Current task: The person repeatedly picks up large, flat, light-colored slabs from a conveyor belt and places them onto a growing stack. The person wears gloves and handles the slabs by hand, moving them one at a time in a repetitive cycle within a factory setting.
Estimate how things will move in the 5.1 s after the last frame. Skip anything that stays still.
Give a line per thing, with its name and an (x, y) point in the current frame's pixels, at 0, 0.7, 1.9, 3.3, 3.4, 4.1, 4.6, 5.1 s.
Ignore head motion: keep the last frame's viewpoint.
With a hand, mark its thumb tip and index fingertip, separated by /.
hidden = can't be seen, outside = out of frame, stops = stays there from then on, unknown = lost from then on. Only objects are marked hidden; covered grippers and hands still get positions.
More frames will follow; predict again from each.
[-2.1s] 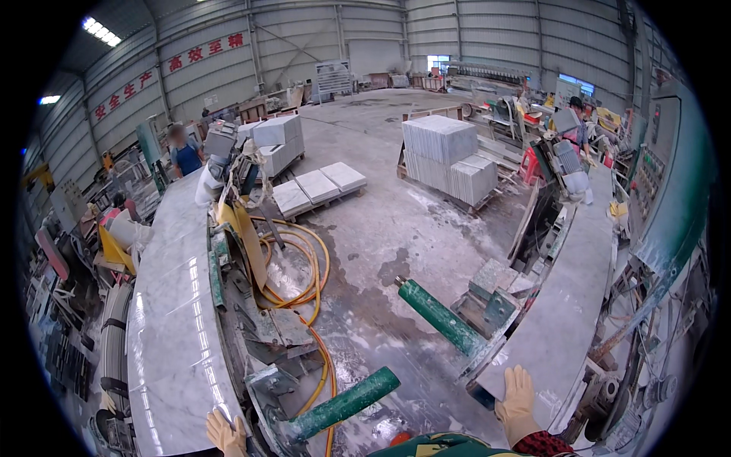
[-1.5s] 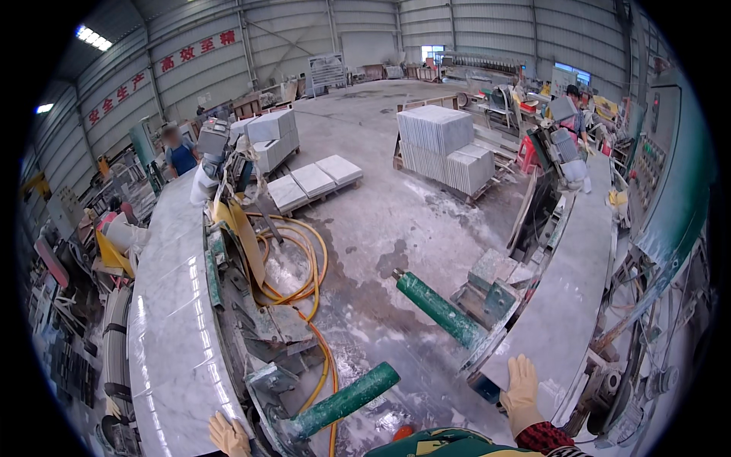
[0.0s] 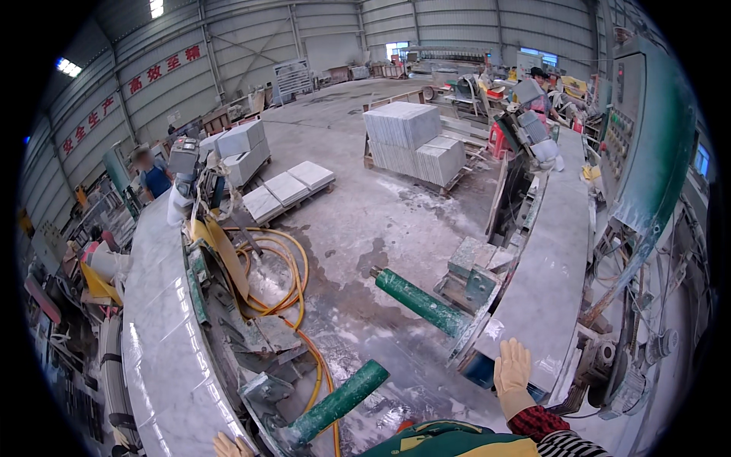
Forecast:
light grey marble slab: (196, 443) hidden hidden outside outside outside stops
left hand: (240, 438)/(220, 434) (227, 448)/(210, 450) outside outside outside outside outside outside
right hand: (498, 361)/(504, 344) (503, 360)/(513, 341) (509, 365)/(529, 340) outside outside outside/(244, 452) outside/(241, 448) outside/(239, 452)

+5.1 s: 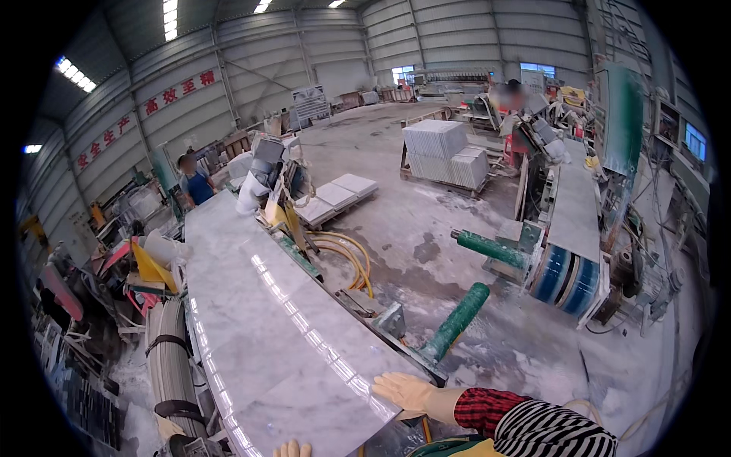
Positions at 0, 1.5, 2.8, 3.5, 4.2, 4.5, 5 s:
light grey marble slab: (320, 414) (318, 406) (324, 421) (329, 420) (325, 409) (314, 393) (320, 399)
left hand: outside/(306, 444) outside/(306, 446) outside/(312, 448) outside/(318, 452) outside/(288, 441) outside/(265, 441) outside/(275, 443)
right hand: (393, 399)/(376, 388) (398, 411)/(376, 389) (406, 414)/(386, 392) (395, 409)/(384, 393) (388, 421)/(378, 412) (384, 453)/(380, 445) outside/(322, 452)

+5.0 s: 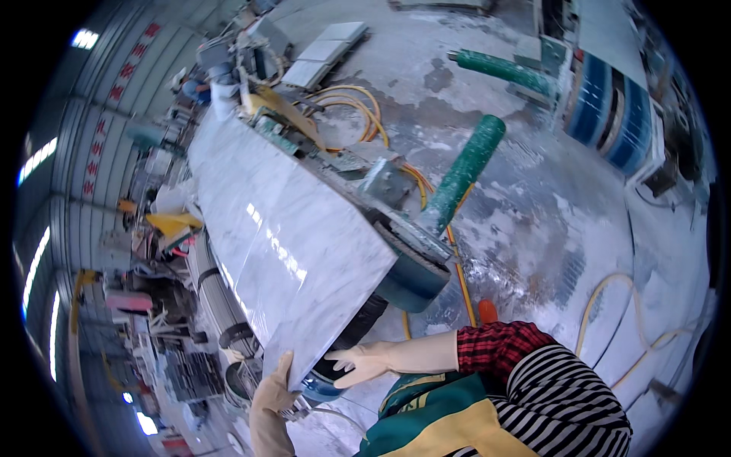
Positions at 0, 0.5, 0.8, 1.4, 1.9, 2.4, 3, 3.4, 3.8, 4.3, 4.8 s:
light grey marble slab: (323, 291) (299, 350) (294, 349) (301, 338) (343, 331) (361, 308) (360, 304) (444, 172) (580, 148) (599, 160) (598, 150)
left hand: (299, 393)/(288, 352) (319, 385)/(306, 366) (309, 393)/(297, 385) (314, 384)/(299, 373) (361, 385)/(356, 378) (314, 325)/(299, 309) (295, 350)/(286, 344) (352, 253)/(338, 258) (513, 161)/(512, 174) (539, 148)/(537, 163) (543, 142)/(541, 152)
right hand: (339, 384)/(325, 356) (324, 353)/(329, 345) (331, 327)/(335, 318) (342, 321)/(348, 311) (398, 336)/(401, 339) (402, 365)/(400, 347) (391, 371)/(394, 357) (490, 241)/(482, 228) (621, 200)/(613, 170) (636, 194)/(633, 171) (613, 241)/(599, 245)

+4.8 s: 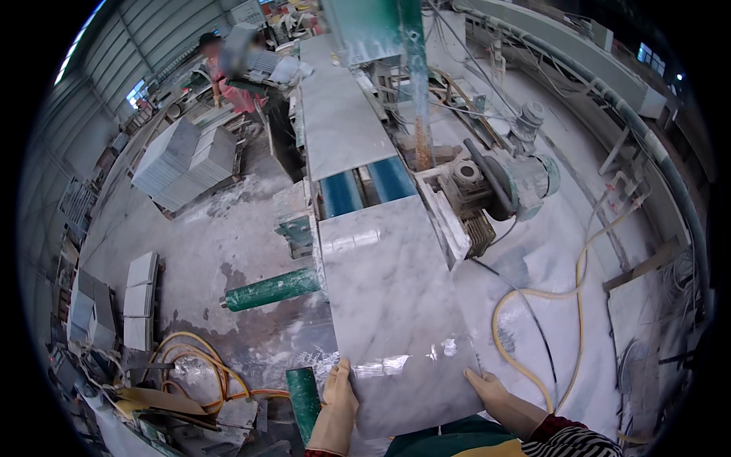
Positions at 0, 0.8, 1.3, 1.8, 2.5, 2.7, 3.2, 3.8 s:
light grey marble slab: (394, 311) (379, 256) (381, 248) (377, 242) (370, 227) (368, 221) stops
left hand: (343, 358)/(348, 363) (333, 297)/(337, 304) (334, 294)/(337, 302) (353, 249)/(342, 227) (365, 215)/(353, 196) (364, 208)/(356, 195) (360, 214)/(348, 192) (355, 209)/(345, 187)
right hand: (466, 371)/(457, 377) (451, 304)/(446, 316) (452, 299)/(448, 312) (452, 299)/(448, 311) (352, 171)/(361, 152) (300, 184)/(309, 163) (351, 168)/(356, 151) (375, 150)/(383, 135)

